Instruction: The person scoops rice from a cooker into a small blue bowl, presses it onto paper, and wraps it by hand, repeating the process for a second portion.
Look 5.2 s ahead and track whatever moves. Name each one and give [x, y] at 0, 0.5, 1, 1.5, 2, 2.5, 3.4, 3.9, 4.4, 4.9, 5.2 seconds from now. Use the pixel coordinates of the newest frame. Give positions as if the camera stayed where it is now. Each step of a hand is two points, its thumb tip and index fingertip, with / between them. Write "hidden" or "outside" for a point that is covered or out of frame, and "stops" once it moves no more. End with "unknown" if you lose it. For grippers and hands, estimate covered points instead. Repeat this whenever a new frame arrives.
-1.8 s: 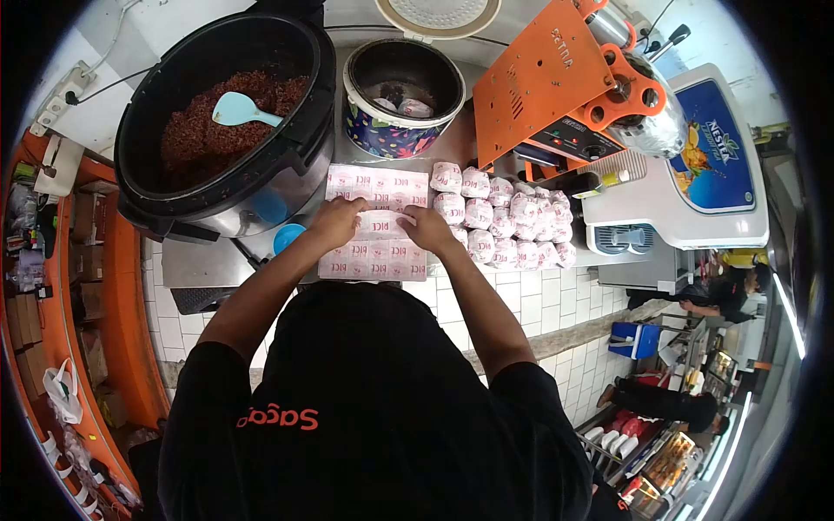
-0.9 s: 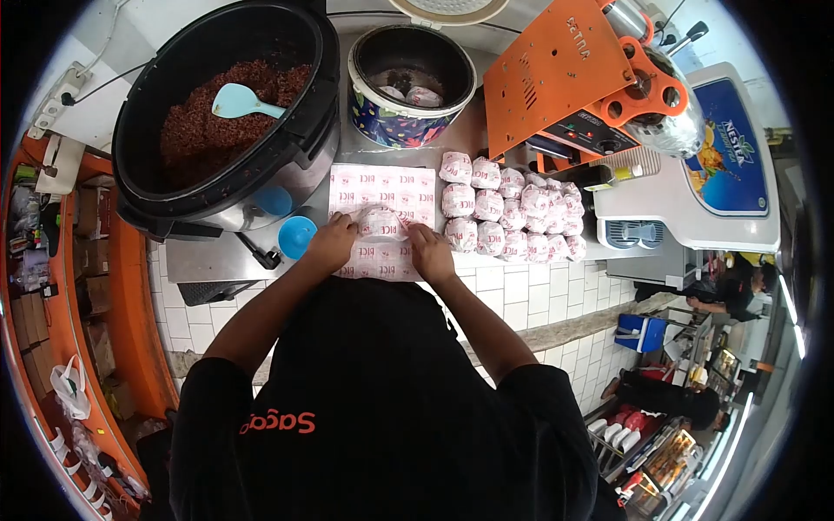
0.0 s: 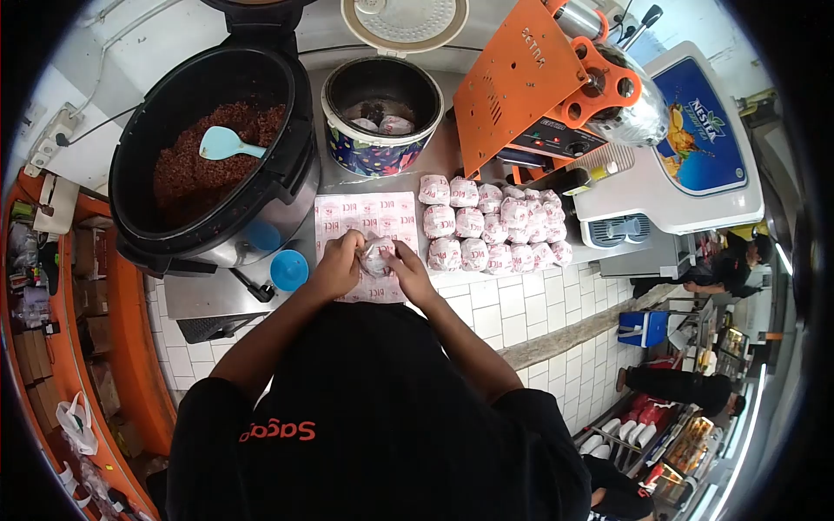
small blue bowl: [289, 270] [289, 270] [289, 270] [291, 271] [289, 268] [203, 315] [102, 247] [97, 240] [96, 232] [105, 231] [108, 234]
light blue rice paddle: [228, 145] [228, 145] [228, 145] [228, 145] [228, 145] [223, 143] [252, 153] [230, 111] [216, 132] [223, 153] [230, 186]
rice portion in pink-printed paper: [377, 257] [398, 250] [491, 218] [493, 206] [501, 205] hidden hidden hidden hidden hidden hidden
left hand: [356, 257]/[361, 243] [394, 263]/[400, 241] [345, 245]/[349, 236] [309, 284]/[281, 253] [306, 284]/[284, 259] [218, 349]/[180, 289] [112, 262]/[86, 247] [107, 248]/[81, 248] [106, 241]/[82, 243] [110, 240]/[91, 245] [112, 246]/[94, 252]
right hand: [384, 257]/[385, 248] [395, 241]/[415, 231] [490, 213]/[498, 228] [482, 218]/[501, 213] [442, 218]/[454, 201] [234, 140]/[235, 131] [227, 153]/[244, 151] [215, 110]/[222, 108] [203, 129]/[212, 129] [208, 142]/[217, 136] [217, 173]/[224, 172]

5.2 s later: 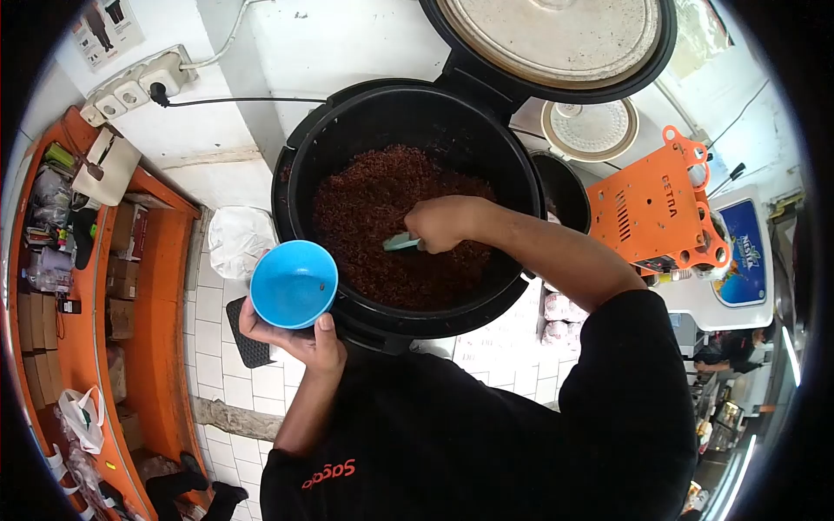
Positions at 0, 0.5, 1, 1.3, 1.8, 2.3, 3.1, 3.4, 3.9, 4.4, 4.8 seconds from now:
small blue bowl: [293, 284] [288, 288] [278, 280] [280, 259] [379, 185] [307, 168] [318, 183] [353, 171] [351, 174] [356, 189] [352, 181]
light blue rice paddle: [401, 241] [381, 232] [379, 232] [401, 213] [398, 157] [395, 212] [397, 186] [377, 159] [403, 139] [410, 144] [421, 126]
molded red rice portion: hidden hidden hidden hidden hidden [307, 150] [320, 172] [360, 159] [347, 164] [389, 163] [384, 153]
left hand: [321, 312]/[248, 297] [300, 323]/[237, 288] [268, 318]/[235, 274] [233, 290]/[254, 236] [362, 157]/[354, 163] [262, 159]/[289, 138] [268, 173]/[298, 151] [337, 150]/[324, 142] [310, 145]/[335, 148] [318, 149]/[355, 159] [318, 143]/[346, 147]
right hand: [429, 239]/[430, 237] [391, 235]/[391, 233] [375, 235]/[391, 246] [405, 215]/[414, 230] [455, 195]/[449, 194] [445, 213]/[445, 215] [436, 190]/[431, 204] [426, 209]/[413, 200] [465, 176]/[453, 153] [422, 205]/[406, 173] [440, 180]/[424, 152]

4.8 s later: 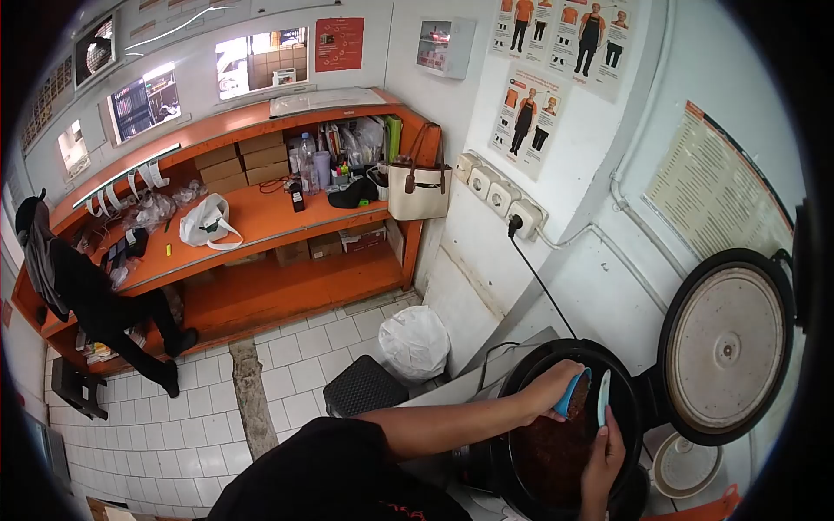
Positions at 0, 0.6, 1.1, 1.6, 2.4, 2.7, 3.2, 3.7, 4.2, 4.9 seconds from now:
small blue bowl: [571, 393] [577, 392] [570, 396] [578, 389] outside outside [501, 411] [498, 391] [506, 389] [537, 379]
light blue rice paddle: [603, 397] [573, 419] [543, 398] [541, 422] [541, 422] [541, 422] [544, 431] [560, 420] [530, 414] [562, 437]
molded red rice portion: [579, 395] hidden hidden [536, 365] hidden hidden outside stops
left hand: [580, 363]/[582, 376] [577, 385]/[587, 371] [581, 361]/[580, 384] [564, 368]/[588, 371] [550, 468]/[566, 448] [560, 504]/[576, 466] [483, 382]/[511, 381] [475, 383]/[487, 363] [497, 386]/[493, 362] [527, 365]/[526, 353]
right hand: [606, 425]/[609, 408] [577, 429]/[573, 414] [582, 436]/[582, 416] [590, 431]/[599, 409] outside outside [564, 452]/[573, 450] [566, 435]/[574, 433] [547, 414]/[546, 422] [581, 420]/[576, 440]

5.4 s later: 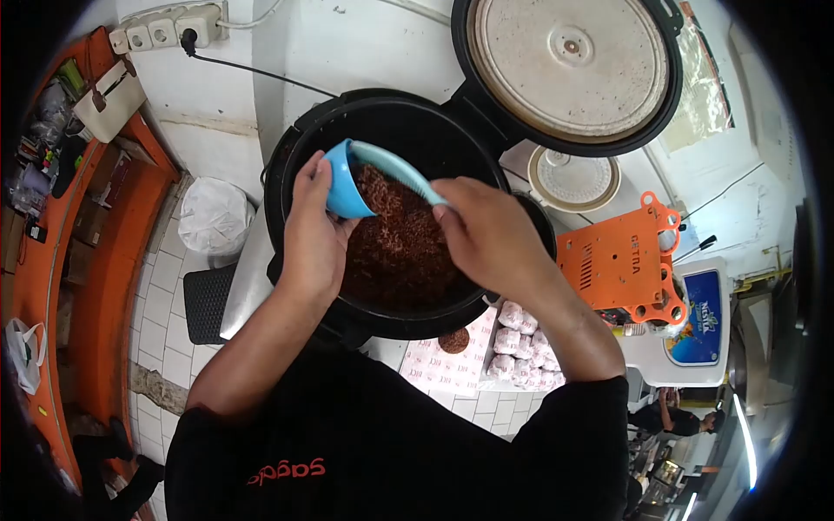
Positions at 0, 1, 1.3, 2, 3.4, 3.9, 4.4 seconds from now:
small blue bowl: [347, 181] [284, 175] [326, 175] [339, 169] [325, 173] [336, 181] [350, 195]
light blue rice paddle: [397, 171] [382, 229] [414, 188] [403, 178] [311, 160] [326, 168] [341, 182]
molded red rice portion: hidden [295, 174] [315, 171] [353, 167] hidden [349, 197] [341, 200]
left hand: [316, 162]/[329, 150] [236, 159]/[267, 144] [311, 151]/[308, 148] [311, 135]/[338, 143] [305, 141]/[323, 126] [315, 144]/[341, 137] [351, 143]/[368, 167]
right hand: [445, 209]/[438, 196] [376, 215]/[383, 236] [430, 198]/[424, 211] [460, 212]/[450, 177] [368, 221]/[356, 191] [393, 216]/[373, 197] [397, 242]/[382, 219]

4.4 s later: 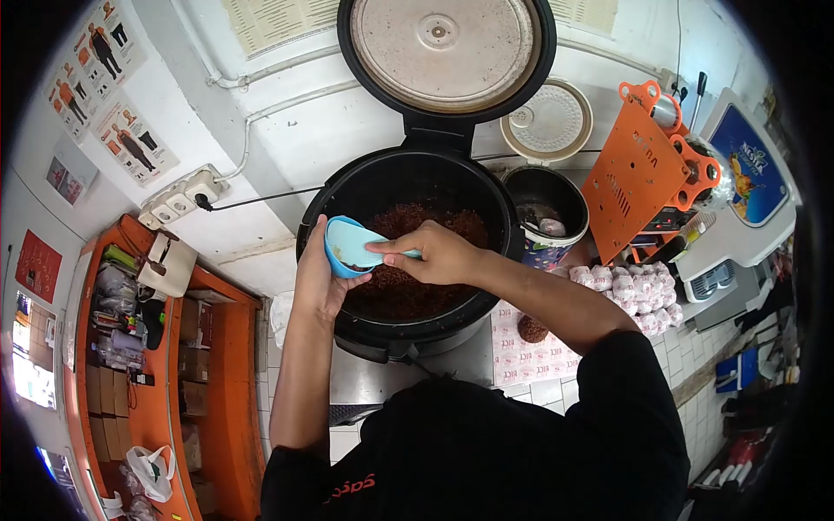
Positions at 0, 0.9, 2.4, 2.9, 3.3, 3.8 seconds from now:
small blue bowl: [349, 250] [324, 253] [496, 368] [484, 365] [476, 363] [466, 360]
light blue rice paddle: [360, 245] [328, 250] [424, 261] stops
molded red rice portion: [337, 256] [329, 265] [500, 367] hidden hidden hidden
left hand: [320, 217]/[348, 225] [285, 237]/[301, 227] [514, 385]/[496, 344] [512, 359]/[509, 332] [517, 320]/[527, 313] [516, 343]/[531, 327]
right hand: [389, 264]/[372, 254] [359, 262]/[344, 250] [555, 299]/[556, 288] [560, 298]/[546, 281] [571, 315]/[556, 305] [573, 328]/[570, 305]

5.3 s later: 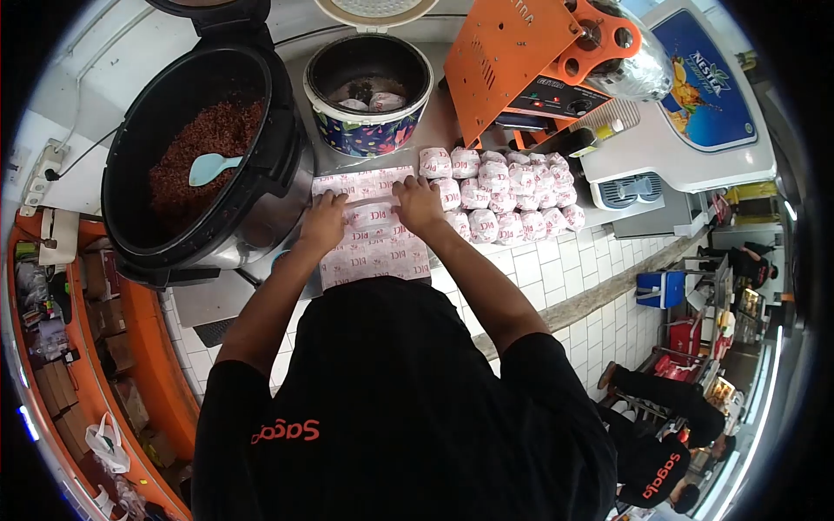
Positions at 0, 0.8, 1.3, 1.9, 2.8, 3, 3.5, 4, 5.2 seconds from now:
small blue bowl: [283, 262] [283, 262] [283, 262] [283, 262] [301, 267] [336, 245] [358, 221] [319, 253] [285, 256]
pink-printed rice wrapping paper: [371, 224] [369, 229] [370, 225] [378, 220] [464, 173] stops
pink-printed rice wrapping paper: [364, 182] [364, 182] [364, 182] [364, 182] [364, 182] [364, 182] [364, 182] [364, 182] [365, 232]
molded red rice portion: hidden [289, 267] [289, 267] [289, 267] [304, 266] [335, 243] [350, 234] [361, 228] [361, 228]
left hand: [344, 222]/[346, 202] [339, 245]/[337, 234] [352, 228]/[353, 216] [372, 210]/[372, 200] [323, 278]/[288, 247] [356, 262]/[323, 215] [337, 268]/[321, 234] [333, 268]/[296, 232] [346, 201]/[349, 182]
right hand: [394, 205]/[398, 192] [398, 226]/[399, 219] [378, 227]/[382, 220] [381, 229]/[390, 202] [469, 186]/[480, 195] [382, 215]/[361, 225] [351, 235]/[362, 200] [371, 203]/[377, 185] [382, 201]/[381, 192]

